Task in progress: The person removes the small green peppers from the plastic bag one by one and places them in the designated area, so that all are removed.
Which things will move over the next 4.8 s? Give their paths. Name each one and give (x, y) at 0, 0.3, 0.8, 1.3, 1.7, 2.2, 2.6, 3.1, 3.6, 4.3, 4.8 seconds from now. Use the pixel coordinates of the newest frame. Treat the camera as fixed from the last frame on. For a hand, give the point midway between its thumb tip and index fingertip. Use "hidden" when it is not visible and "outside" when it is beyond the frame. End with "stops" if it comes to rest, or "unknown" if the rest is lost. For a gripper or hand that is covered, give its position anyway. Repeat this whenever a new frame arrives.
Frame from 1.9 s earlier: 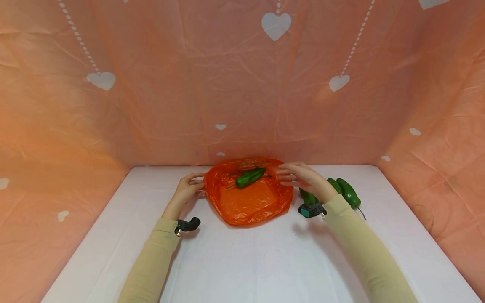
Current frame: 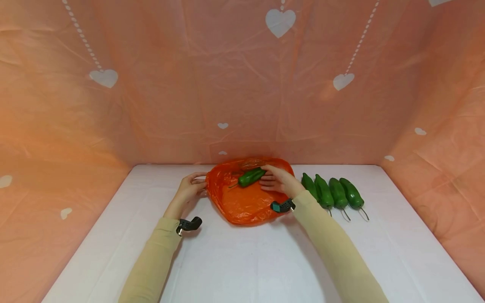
right hand: (259, 168) (256, 170) (251, 173) (252, 172) (253, 171) (253, 171) (251, 172) (249, 174) stops

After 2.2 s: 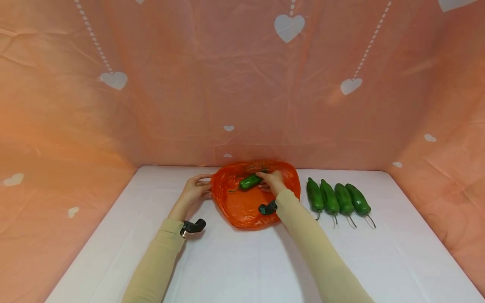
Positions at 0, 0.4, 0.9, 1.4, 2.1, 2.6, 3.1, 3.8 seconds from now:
small green pepper: (252, 181) (254, 185) (254, 186) (253, 188) stops
right hand: (258, 174) (256, 175) (253, 177) (253, 178) (252, 179) (253, 180) (253, 184) (251, 185)

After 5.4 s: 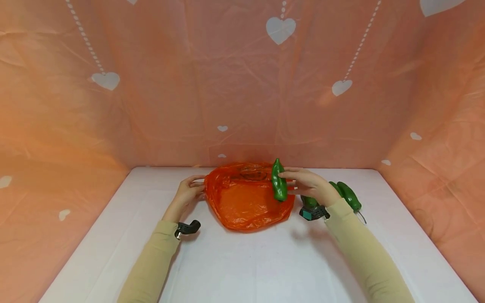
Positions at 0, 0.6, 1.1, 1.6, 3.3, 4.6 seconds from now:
small green pepper: (279, 181) (301, 184) (308, 188) (322, 182) (372, 184) (363, 195)
right hand: (278, 174) (298, 176) (308, 180) (321, 174) (368, 177) (359, 188)

